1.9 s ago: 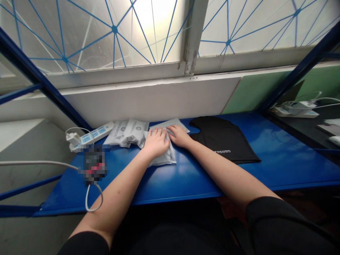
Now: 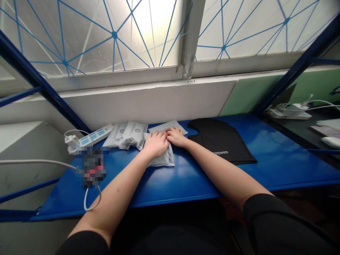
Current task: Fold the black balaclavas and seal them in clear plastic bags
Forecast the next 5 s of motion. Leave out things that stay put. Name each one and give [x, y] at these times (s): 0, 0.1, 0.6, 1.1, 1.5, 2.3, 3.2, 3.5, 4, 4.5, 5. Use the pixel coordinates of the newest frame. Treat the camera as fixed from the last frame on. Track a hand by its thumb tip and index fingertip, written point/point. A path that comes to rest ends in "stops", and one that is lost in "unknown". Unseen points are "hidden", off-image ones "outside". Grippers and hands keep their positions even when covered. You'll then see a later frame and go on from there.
translucent printed plastic bag: [159, 149] [160, 150] [159, 151] [160, 151] [160, 152] [160, 151] [159, 151] [159, 151] [159, 151] [158, 143] [165, 132]
left hand: [167, 140]/[167, 133] [167, 141]/[167, 133] [168, 143]/[168, 135] [169, 144]/[170, 143] [168, 143]/[169, 142] [166, 138]/[168, 138] [165, 139]/[168, 138] [165, 139]/[167, 138] [165, 140]/[168, 141] [155, 135]/[158, 129] [166, 140]/[168, 135]
right hand: [167, 136]/[164, 138] [167, 137]/[164, 138] [167, 137]/[167, 138] [168, 138]/[166, 140] [167, 139]/[166, 141] [167, 142]/[163, 141] [166, 145]/[163, 141] [166, 147]/[164, 143] [166, 146]/[166, 147] [162, 139]/[167, 136] [167, 130]/[170, 129]

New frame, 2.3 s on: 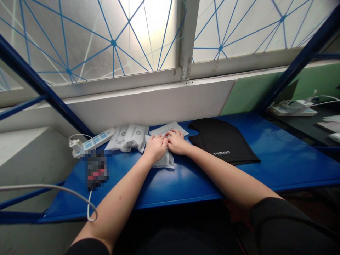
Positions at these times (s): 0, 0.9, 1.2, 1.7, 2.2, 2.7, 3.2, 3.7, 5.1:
translucent printed plastic bag: [161, 152] [160, 152] [160, 153] [160, 153] [158, 145] [165, 133] [162, 134] stops
left hand: [166, 140]/[169, 139] [166, 141]/[168, 140] [165, 141]/[168, 139] [166, 141]/[169, 142] [155, 137]/[158, 131] [166, 142]/[168, 136] [157, 136]/[159, 137] [160, 137]/[161, 138] [161, 137]/[161, 137]
right hand: [168, 143]/[163, 143] [167, 147]/[164, 142] [167, 149]/[165, 145] [167, 148]/[166, 148] [162, 140]/[168, 137] [167, 132]/[170, 130] [166, 137]/[165, 133] [166, 136]/[168, 138] [167, 135]/[167, 137]

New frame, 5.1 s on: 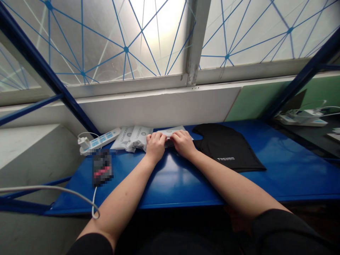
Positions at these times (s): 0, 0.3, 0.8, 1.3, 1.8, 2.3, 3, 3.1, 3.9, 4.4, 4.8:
left hand: [165, 139]/[166, 139] [158, 136]/[159, 136] [161, 137]/[161, 136] [162, 138]/[162, 136] [163, 137]/[162, 138] [164, 138]/[163, 139] [166, 141]/[167, 141] [166, 140]/[167, 141] [157, 135]/[158, 134] [161, 133]/[161, 132] [163, 135]/[161, 136]

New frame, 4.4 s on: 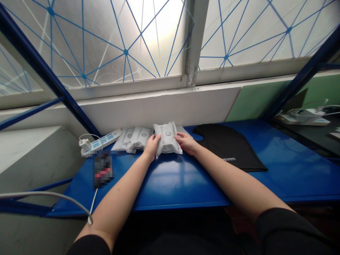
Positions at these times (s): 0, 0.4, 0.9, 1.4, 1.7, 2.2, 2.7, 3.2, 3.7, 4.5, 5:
translucent printed plastic bag: [167, 138] [165, 140] [167, 146] [163, 139] [165, 130] [143, 136] [153, 138] stops
black balaclava with white logo: [227, 147] [227, 147] [227, 147] [227, 147] [227, 147] [227, 147] [227, 147] [227, 147] [227, 148] [181, 156] [174, 156]
left hand: [161, 134]/[161, 133] [163, 136]/[162, 137] [161, 134]/[163, 136] [156, 131]/[157, 130] [161, 133]/[160, 132] [141, 132]/[136, 127] [162, 144]/[164, 139] [168, 147]/[169, 143] [176, 154]/[171, 145] [174, 154]/[175, 144] unknown
right hand: [173, 137]/[172, 134] [170, 138]/[174, 142] [170, 148]/[172, 152] [172, 146]/[171, 152] [172, 139]/[172, 146] [171, 141]/[173, 143] [174, 143]/[173, 143] [180, 140]/[177, 140] [199, 151]/[203, 147] [175, 136]/[178, 137] [180, 137]/[183, 132]

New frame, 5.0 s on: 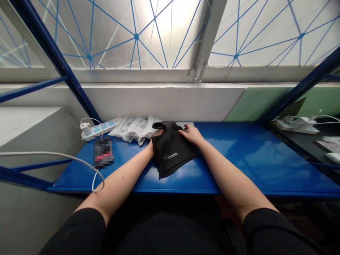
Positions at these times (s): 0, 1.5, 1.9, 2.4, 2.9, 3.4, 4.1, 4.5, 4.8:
black balaclava with white logo: [173, 147] [177, 146] [180, 147] [176, 143] [176, 142] [179, 142] [178, 138] [175, 141] [177, 142]
right hand: [179, 131]/[183, 126] [190, 130]/[192, 128] [189, 130]/[197, 129] [186, 132]/[184, 131] [191, 131]/[189, 129] [197, 127]/[195, 124] [188, 124]/[188, 116] [177, 135]/[176, 130] [183, 130]/[184, 130]

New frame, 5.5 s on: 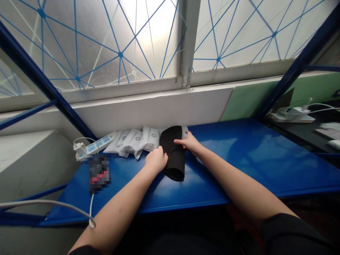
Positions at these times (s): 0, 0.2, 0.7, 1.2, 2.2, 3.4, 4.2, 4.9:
black balaclava with white logo: [173, 152] [173, 155] [174, 151] [172, 155] [172, 152] [173, 149] [171, 148] [168, 145]
left hand: [166, 153]/[162, 153] [167, 153]/[164, 151] [167, 141]/[169, 141] [166, 150]/[164, 140] [167, 145]/[163, 138] [162, 139]/[163, 140] [170, 145]/[168, 139] [164, 143]/[161, 136]
right hand: [173, 141]/[179, 133] [171, 143]/[175, 142] [179, 137]/[174, 135] [177, 145]/[172, 137] [179, 140]/[176, 135] [176, 136]/[176, 136] [173, 141]/[180, 127] [172, 147]/[169, 141]

